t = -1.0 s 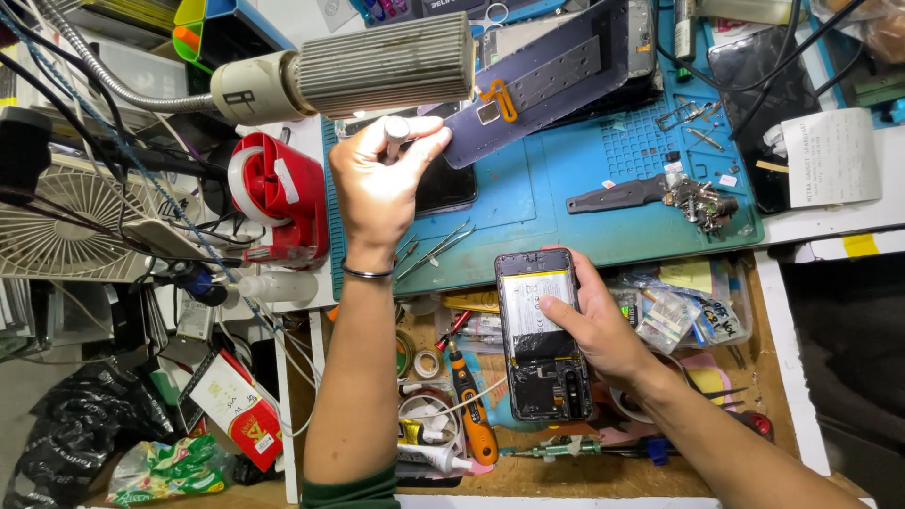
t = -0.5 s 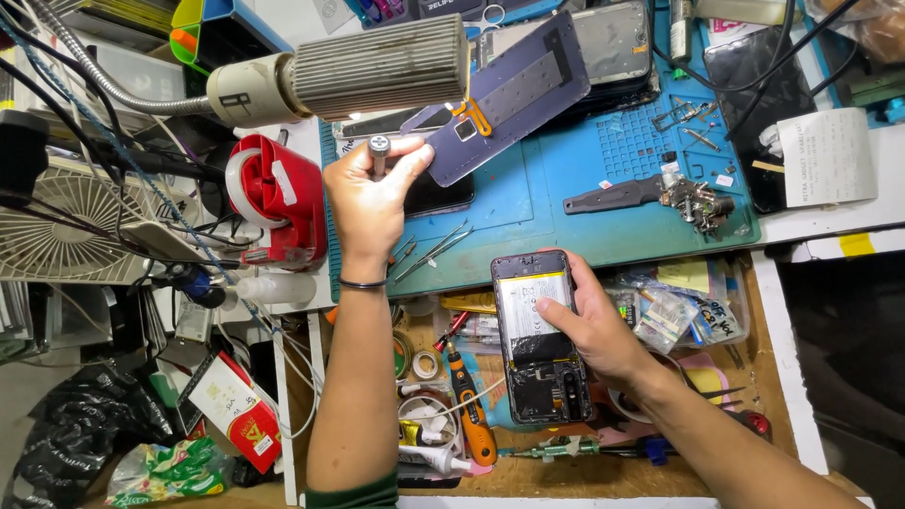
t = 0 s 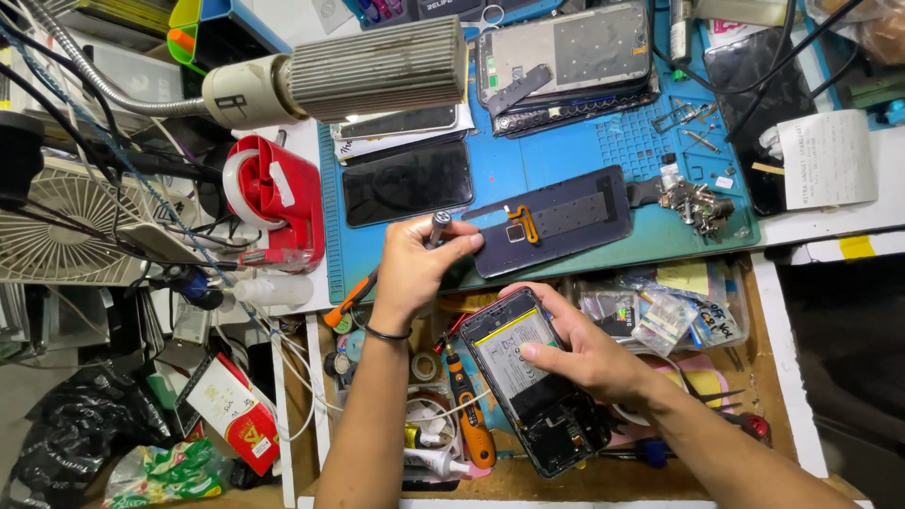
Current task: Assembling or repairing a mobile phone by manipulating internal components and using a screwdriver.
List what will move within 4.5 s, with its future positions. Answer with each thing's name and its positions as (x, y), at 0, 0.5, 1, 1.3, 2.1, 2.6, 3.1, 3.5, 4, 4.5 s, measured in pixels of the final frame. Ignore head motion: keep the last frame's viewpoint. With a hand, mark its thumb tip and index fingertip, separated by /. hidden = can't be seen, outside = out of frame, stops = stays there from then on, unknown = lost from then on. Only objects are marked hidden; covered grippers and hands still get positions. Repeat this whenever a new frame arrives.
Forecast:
opened phone with exposed battery: (532, 382) (535, 375) (542, 351) (541, 350) (541, 350) (555, 336) (554, 325) (555, 325) (559, 332) (557, 335)
dark blue phone back cover with orange flex cable: (549, 222) (572, 240) stops
dark metal precision screwdriver: (437, 230) (477, 234) (463, 112) (484, 112) (478, 133) (466, 242) (477, 299) (477, 312) (477, 325) (484, 331)
left hand: (484, 242)/(477, 227) (504, 250)/(502, 243) (484, 128)/(471, 85) (498, 104)/(480, 101) (493, 116)/(467, 123) (465, 223)/(416, 245) (471, 291)/(430, 317) (493, 306)/(453, 334) (481, 327)/(440, 344) (495, 335)/(454, 352)
right hand: (524, 350)/(502, 290) (528, 344)/(507, 285) (535, 316)/(528, 258) (536, 311)/(527, 262) (536, 312)/(529, 254) (558, 299)/(565, 220) (565, 288)/(539, 277) (553, 297)/(544, 291) (572, 290)/(563, 315) (572, 292)/(565, 323)

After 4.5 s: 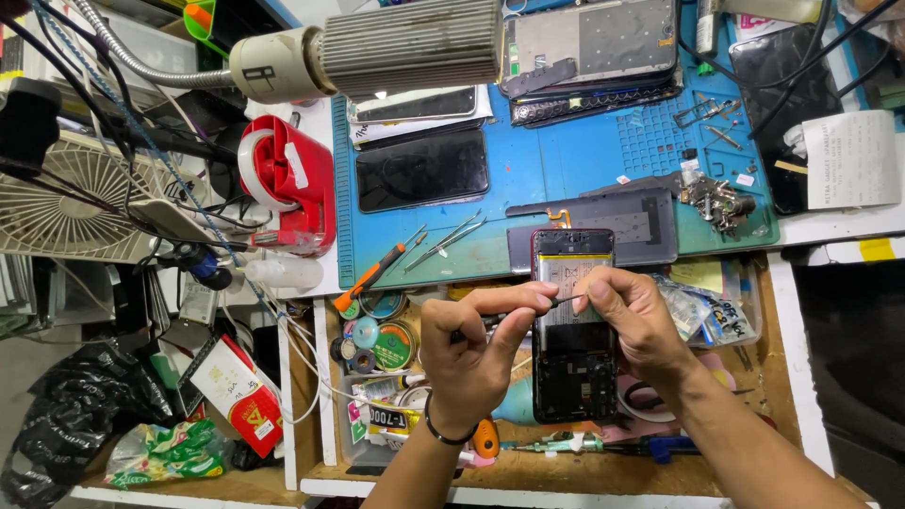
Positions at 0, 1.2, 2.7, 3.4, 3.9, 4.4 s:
opened phone with exposed battery: (574, 325) (583, 309) (574, 320) (576, 317) (577, 302) (571, 303)
dark metal precision screwdriver: (509, 314) (566, 276) (568, 100) (599, 88) (495, 254) (500, 283)
left hand: (520, 318)/(478, 334) (576, 276)/(589, 266) (573, 113)/(578, 78) (603, 100)/(593, 82) (497, 262)/(456, 250) (505, 291)/(467, 279)
right hand: (591, 283)/(581, 314) (591, 257)/(573, 292) (579, 274)/(556, 301) (582, 274)/(562, 303) (594, 263)/(567, 255) (561, 281)/(556, 278)

